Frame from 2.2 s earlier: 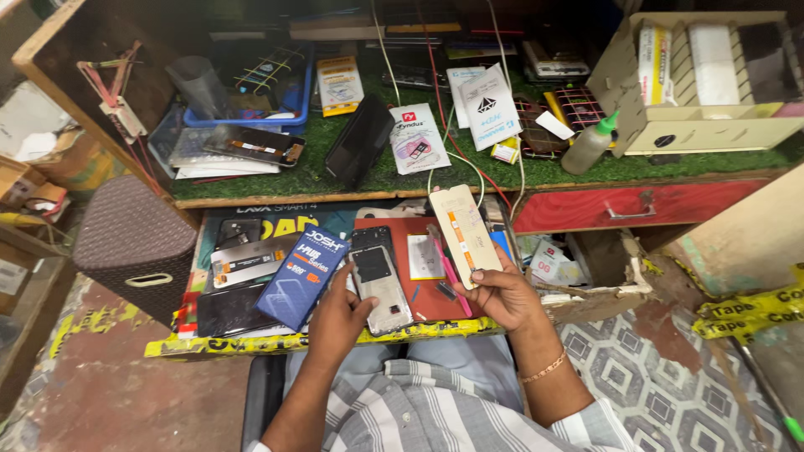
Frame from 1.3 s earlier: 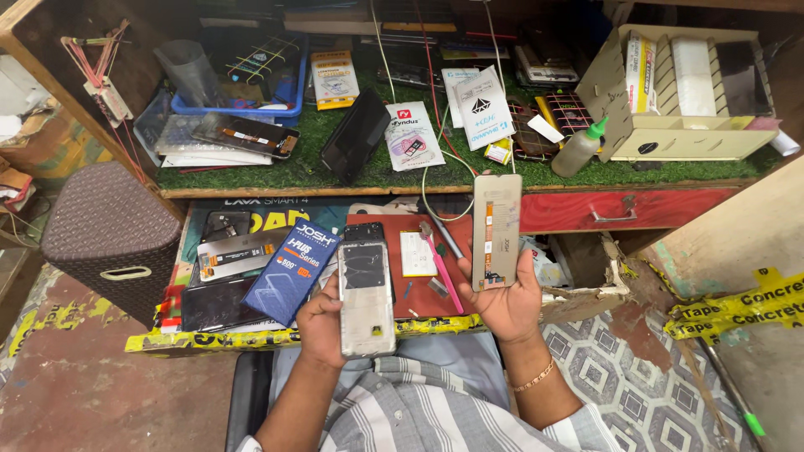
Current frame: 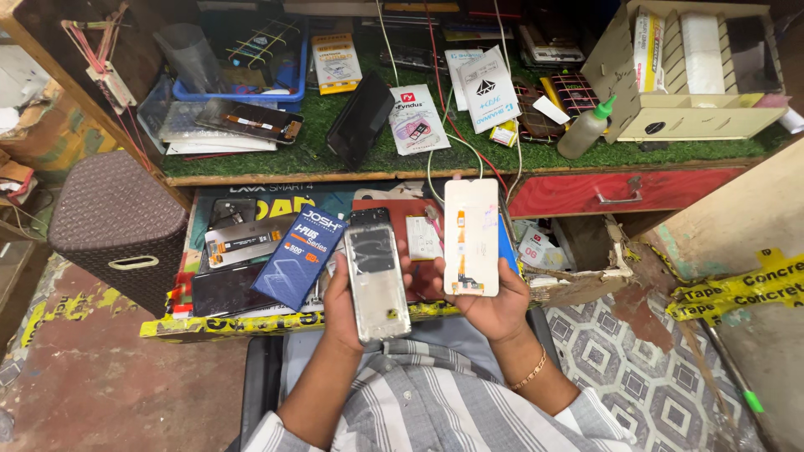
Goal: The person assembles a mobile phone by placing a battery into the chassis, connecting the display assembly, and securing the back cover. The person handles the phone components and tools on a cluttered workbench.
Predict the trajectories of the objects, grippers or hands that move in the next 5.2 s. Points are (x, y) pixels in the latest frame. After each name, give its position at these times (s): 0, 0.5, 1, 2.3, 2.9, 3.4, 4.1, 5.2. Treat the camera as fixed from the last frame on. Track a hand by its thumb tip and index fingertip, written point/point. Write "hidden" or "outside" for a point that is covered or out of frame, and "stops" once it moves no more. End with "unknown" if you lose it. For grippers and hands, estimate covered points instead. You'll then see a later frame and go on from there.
phone chassis with circuit board: (376, 282) (381, 243) (351, 220) (379, 248) (391, 266) (402, 279) (407, 303) (364, 243)
replacement phone display panel: (471, 236) (482, 230) (437, 244) (412, 254) (410, 266) (420, 282) (418, 302) (368, 238)
left hand: (335, 251)/(385, 237) (350, 232)/(360, 178) (331, 241)/(332, 158) (395, 294)/(382, 198) (408, 315)/(394, 213) (424, 326)/(413, 230) (418, 366)/(427, 259) (337, 210)/(363, 187)
right hand: (507, 255)/(461, 233) (501, 278)/(470, 214) (444, 305)/(481, 228) (426, 312)/(448, 235) (423, 324)/(423, 271) (424, 324)/(423, 284) (418, 338)/(407, 311) (400, 312)/(392, 254)

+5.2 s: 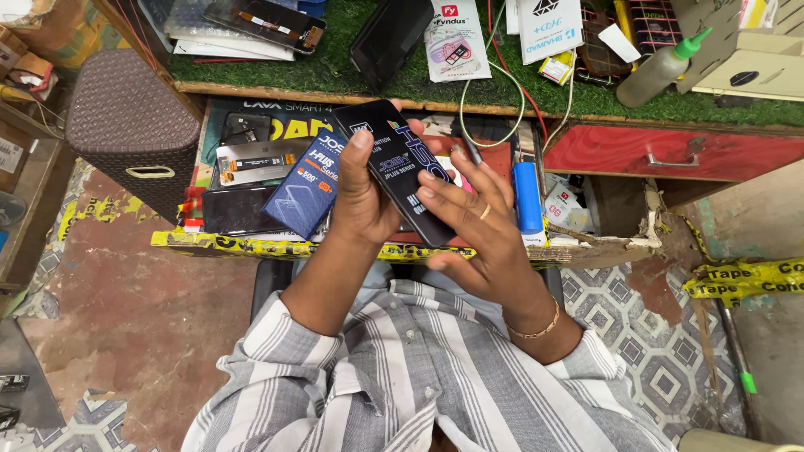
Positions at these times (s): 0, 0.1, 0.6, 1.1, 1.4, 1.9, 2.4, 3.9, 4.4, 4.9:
phone chassis with circuit board: (391, 177) (394, 176) (395, 179) (388, 180) (392, 186) (415, 180) (479, 137) (446, 179) (442, 180) (438, 180)
replacement phone display panel: (396, 172) (399, 173) (398, 175) (393, 175) (397, 179) (418, 174) hidden hidden hidden hidden
left hand: (363, 134)/(396, 108) (366, 133)/(399, 112) (365, 134)/(397, 118) (357, 140)/(374, 113) (370, 152)/(369, 130) (386, 156)/(381, 135) (365, 145)/(384, 141) (405, 192)/(453, 127) (400, 188)/(456, 135) (397, 184)/(450, 129)
right hand: (424, 262)/(423, 194) (415, 236)/(423, 189) (424, 216)/(421, 188) (448, 219)/(432, 194) (445, 224)/(444, 200) (458, 223)/(458, 197) (516, 195)/(507, 173) (434, 211)/(465, 169) (434, 207)/(452, 175) (434, 206)/(446, 176)

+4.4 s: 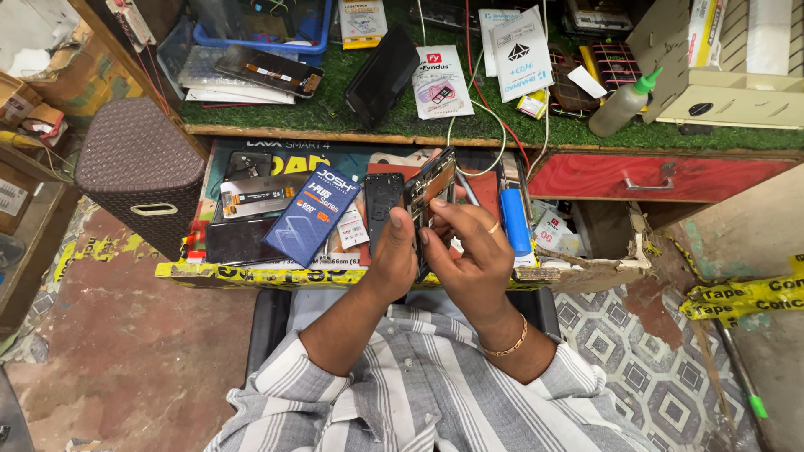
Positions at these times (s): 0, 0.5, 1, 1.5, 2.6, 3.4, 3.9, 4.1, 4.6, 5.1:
phone chassis with circuit board: (430, 207) (426, 208) (429, 213) (427, 218) (418, 233) (425, 236) (430, 238) (426, 232) (429, 239) (435, 249)
left hand: (392, 215)/(441, 169) (390, 211)/(435, 164) (400, 212)/(441, 184) (398, 216)/(444, 202) (378, 207)/(428, 199) (388, 207)/(436, 204) (397, 205)/(439, 203) (387, 195)/(438, 196) (388, 198)/(449, 199) (401, 208)/(452, 207)
right hand: (424, 232)/(438, 203) (423, 231)/(432, 203) (427, 230)/(431, 209) (425, 229)/(429, 213) (420, 253)/(415, 225) (432, 237)/(428, 213) (435, 230)/(429, 209) (430, 238)/(434, 207) (414, 290)/(452, 181) (422, 267)/(455, 177)

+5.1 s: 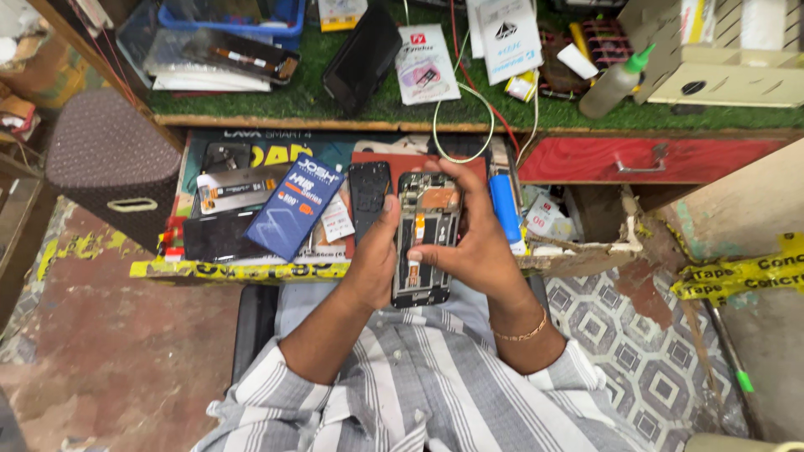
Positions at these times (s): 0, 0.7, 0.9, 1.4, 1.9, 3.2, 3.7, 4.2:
phone chassis with circuit board: (423, 239) (442, 225) (441, 230) (438, 228) (436, 227) (320, 208) (358, 219) (373, 213)
left hand: (386, 197)/(441, 194) (429, 237)/(431, 197) (428, 233)/(430, 208) (425, 229)/(426, 212) (425, 229)/(425, 214) (306, 195)/(310, 192) (344, 204)/(349, 200) (359, 198)/(364, 194)
right hand: (410, 258)/(442, 163) (428, 215)/(464, 164) (426, 216)/(462, 167) (427, 217)/(454, 150) (425, 215)/(437, 170) (456, 180)/(457, 158) (418, 207)/(443, 190) (407, 202)/(436, 151)

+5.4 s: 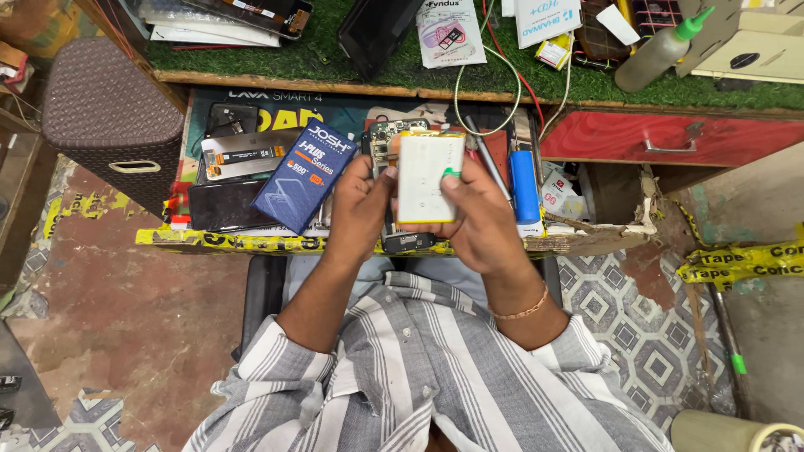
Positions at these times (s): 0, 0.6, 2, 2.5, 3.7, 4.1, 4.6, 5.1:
phone chassis with circuit board: (400, 186) (411, 185) (411, 189) (410, 186) (442, 202) (445, 206) (450, 208) (431, 208)
white phone battery: (428, 178) (420, 197) (413, 206) (412, 202) (437, 225) (441, 228) (445, 230) (430, 226)
left hand: (393, 168)/(399, 163) (359, 161)/(396, 154) (402, 184)/(406, 149) (399, 182)/(401, 147) (427, 217)/(416, 177) (430, 226)/(414, 184) (429, 226)/(434, 176) (417, 196)/(441, 178)
right hand: (450, 179)/(425, 155) (430, 196)/(423, 188) (444, 201)/(433, 184) (444, 206)/(444, 185) (454, 194)/(463, 146) (458, 198)/(468, 158) (467, 191)/(471, 155) (437, 187)/(462, 132)

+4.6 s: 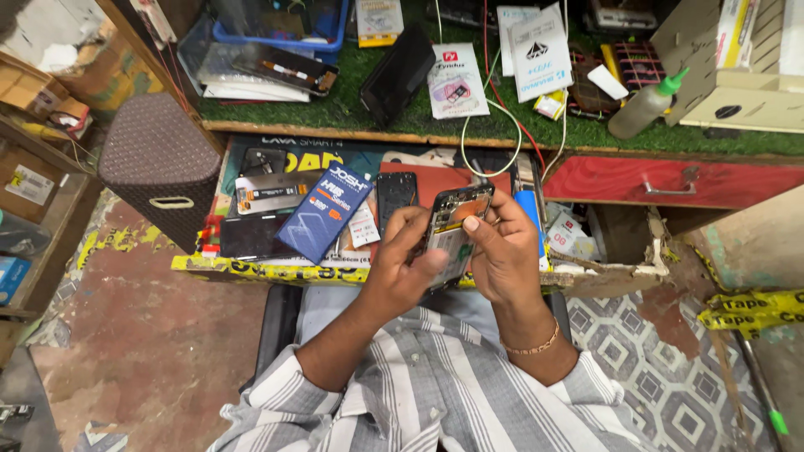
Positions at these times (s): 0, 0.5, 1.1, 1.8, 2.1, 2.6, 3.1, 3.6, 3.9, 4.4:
phone chassis with circuit board: (455, 235) (438, 236) (424, 220) (434, 212) (435, 215) (440, 222) (446, 224) stops
replacement phone display panel: hidden hidden hidden (425, 210) (429, 213) (434, 221) (440, 222) stops
white phone battery: (450, 252) (437, 250) (425, 237) (438, 230) hidden hidden hidden hidden hidden hidden
left hand: (436, 249)/(441, 207) (426, 225)/(448, 211) (387, 218)/(438, 201) (424, 235)/(429, 182) (427, 244)/(433, 183) (441, 255)/(426, 179) (448, 264)/(424, 179) stops
right hand: (469, 220)/(473, 190) (443, 216)/(465, 171) (428, 234)/(456, 201) (418, 263)/(455, 204) (423, 269)/(447, 209) (447, 265)/(446, 215) (448, 262)/(455, 223) stops

